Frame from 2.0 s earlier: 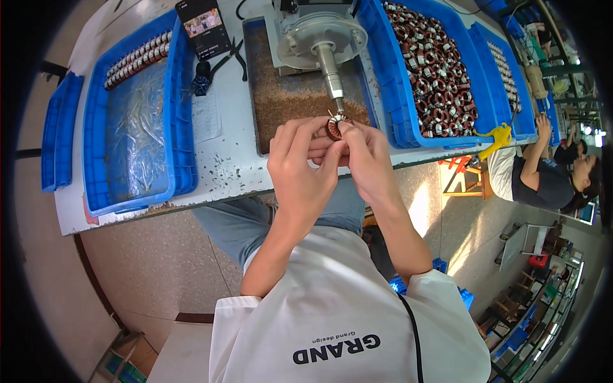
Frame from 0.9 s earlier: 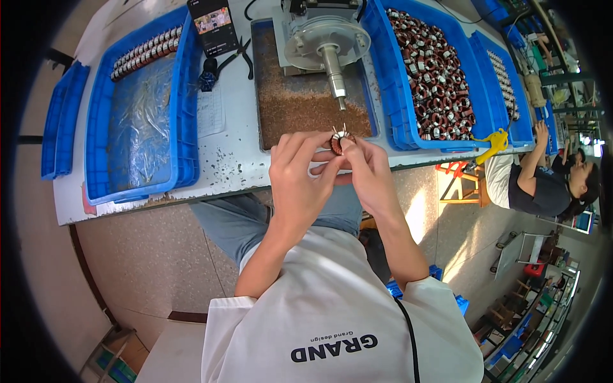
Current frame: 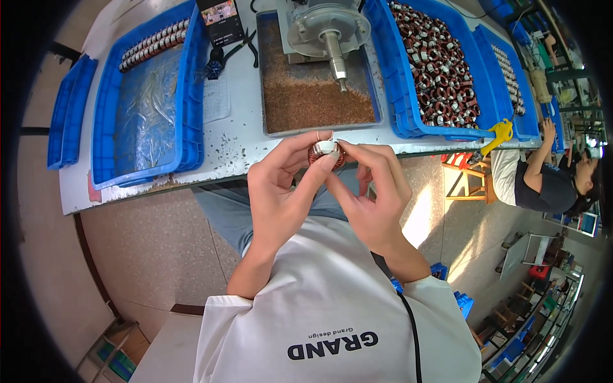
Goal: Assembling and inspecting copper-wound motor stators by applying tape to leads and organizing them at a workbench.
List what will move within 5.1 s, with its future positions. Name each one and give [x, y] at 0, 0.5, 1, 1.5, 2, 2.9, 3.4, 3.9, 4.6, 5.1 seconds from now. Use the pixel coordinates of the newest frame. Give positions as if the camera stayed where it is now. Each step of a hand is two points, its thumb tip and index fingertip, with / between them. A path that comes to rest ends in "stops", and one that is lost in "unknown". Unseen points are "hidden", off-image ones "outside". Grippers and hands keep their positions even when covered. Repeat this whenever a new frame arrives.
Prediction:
copper-wound ring coil with white core: [327, 154] [320, 158] [186, 103] [182, 51] [186, 46] [182, 44] [180, 47] [179, 44] hidden hidden
left hand: [330, 163]/[326, 133] [321, 165]/[321, 140] [198, 105]/[191, 85] [181, 53]/[176, 56] [181, 49]/[181, 44] [178, 51]/[186, 40] [175, 52]/[185, 43] [174, 51]/[183, 42] [182, 56]/[183, 49] [178, 59]/[181, 53]
right hand: [329, 172]/[341, 142] [323, 173]/[337, 145] [447, 83]/[455, 77] [431, 84]/[436, 86] [435, 83]/[438, 85] [435, 85]/[441, 88] [432, 90]/[439, 86] [436, 95]/[441, 91] [436, 106]/[445, 102] [432, 102]/[436, 88]

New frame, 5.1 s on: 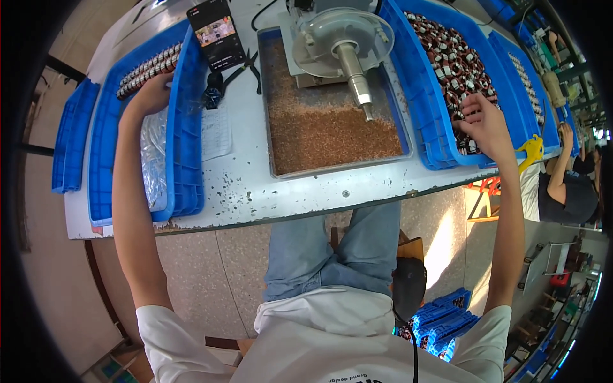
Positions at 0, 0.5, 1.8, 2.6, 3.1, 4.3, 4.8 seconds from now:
copper-wound ring coil with white core: [465, 117] [491, 157] [374, 175] [379, 153] [373, 150] [371, 147] [376, 148]
left hand: [176, 87]/[179, 81] [236, 197]/[229, 167] [372, 198]/[370, 169] [374, 169]/[361, 146] [368, 169]/[360, 142] [358, 169]/[355, 140] [365, 170]/[361, 136]
right hand: [459, 124]/[462, 108] [467, 155]/[496, 121] [370, 187]/[355, 175] [378, 154]/[356, 166] [374, 151]/[352, 162] [369, 148]/[349, 155] [374, 146]/[354, 154]

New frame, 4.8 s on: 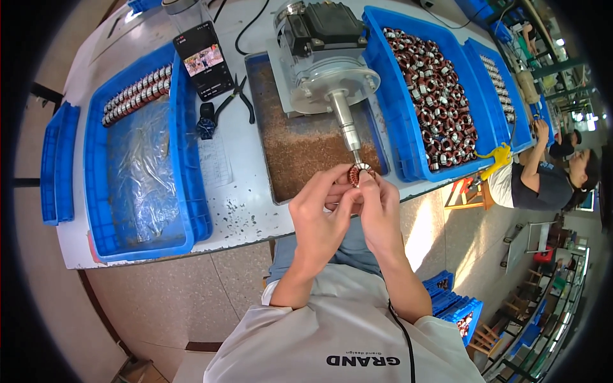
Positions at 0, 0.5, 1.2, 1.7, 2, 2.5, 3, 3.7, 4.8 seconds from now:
copper-wound ring coil with white core: [361, 175] [364, 179] [363, 177] [365, 182] [363, 181] [355, 192] [351, 181] [350, 176] [354, 177]
left hand: [353, 193]/[349, 167] [355, 196]/[351, 171] [354, 195]/[351, 170] [354, 198]/[351, 172] [353, 200]/[349, 174] [350, 209]/[348, 183] [347, 199]/[344, 173] [347, 192]/[341, 169] [351, 191]/[346, 169]
right hand: [360, 175]/[343, 181] [363, 180]/[346, 187] [363, 179]/[347, 187] [363, 183]/[347, 188] [362, 183]/[346, 188] [354, 194]/[336, 199] [351, 187]/[336, 194] [352, 178]/[341, 191] [355, 177]/[340, 188]

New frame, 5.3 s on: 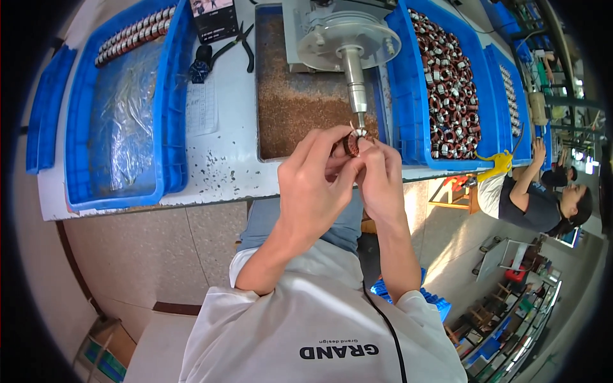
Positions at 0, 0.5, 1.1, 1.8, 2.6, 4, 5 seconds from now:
copper-wound ring coil with white core: [357, 143] [357, 143] [355, 156] [346, 177] [346, 171] [356, 140] [357, 138]
left hand: [347, 161]/[348, 133] [352, 160]/[353, 132] [344, 174]/[346, 147] [342, 192]/[331, 161] [341, 181]/[338, 156] [345, 160]/[344, 135] [348, 162]/[348, 135]
right hand: [357, 147]/[338, 155] [363, 143]/[342, 150] [354, 158]/[334, 163] [350, 185]/[333, 166] [350, 175]/[336, 152] [370, 140]/[347, 134] [369, 145]/[353, 136]

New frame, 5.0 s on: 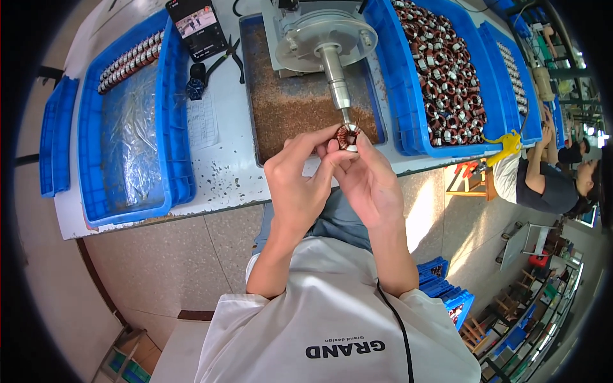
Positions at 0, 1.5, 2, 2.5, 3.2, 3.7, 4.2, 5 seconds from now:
copper-wound ring coil with white core: [349, 138] [342, 152] [345, 150] [344, 143] [346, 143] [345, 140] stops

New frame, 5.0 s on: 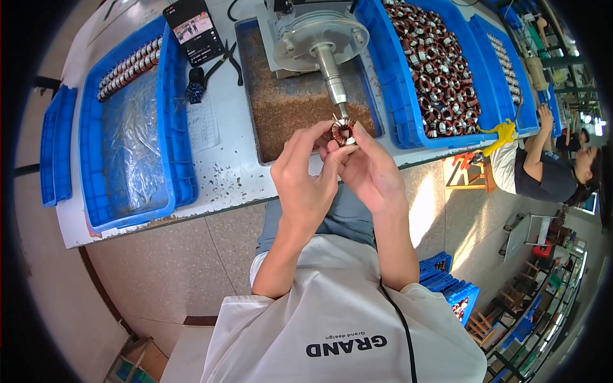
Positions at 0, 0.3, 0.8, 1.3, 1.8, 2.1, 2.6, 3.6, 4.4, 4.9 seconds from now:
copper-wound ring coil with white core: [344, 132] [350, 158] [339, 164] [328, 170] [332, 181] [343, 176] [364, 194] [359, 202] [213, 160] [158, 75]
left hand: [343, 155]/[334, 130] [343, 174]/[338, 146] [348, 185]/[345, 152] [336, 181]/[334, 156] [340, 184]/[343, 164] [352, 185]/[345, 162] [369, 206]/[349, 171] [360, 208]/[364, 201] [234, 168]/[228, 145] [156, 76]/[151, 80]
right hand: [358, 133]/[338, 132] [360, 161]/[344, 151] [349, 191]/[353, 161] [381, 172]/[388, 158] [422, 100]/[423, 97] [421, 101]/[422, 97] [379, 185]/[375, 173] [440, 112]/[448, 99] [416, 107]/[418, 107] [418, 100]/[420, 101]

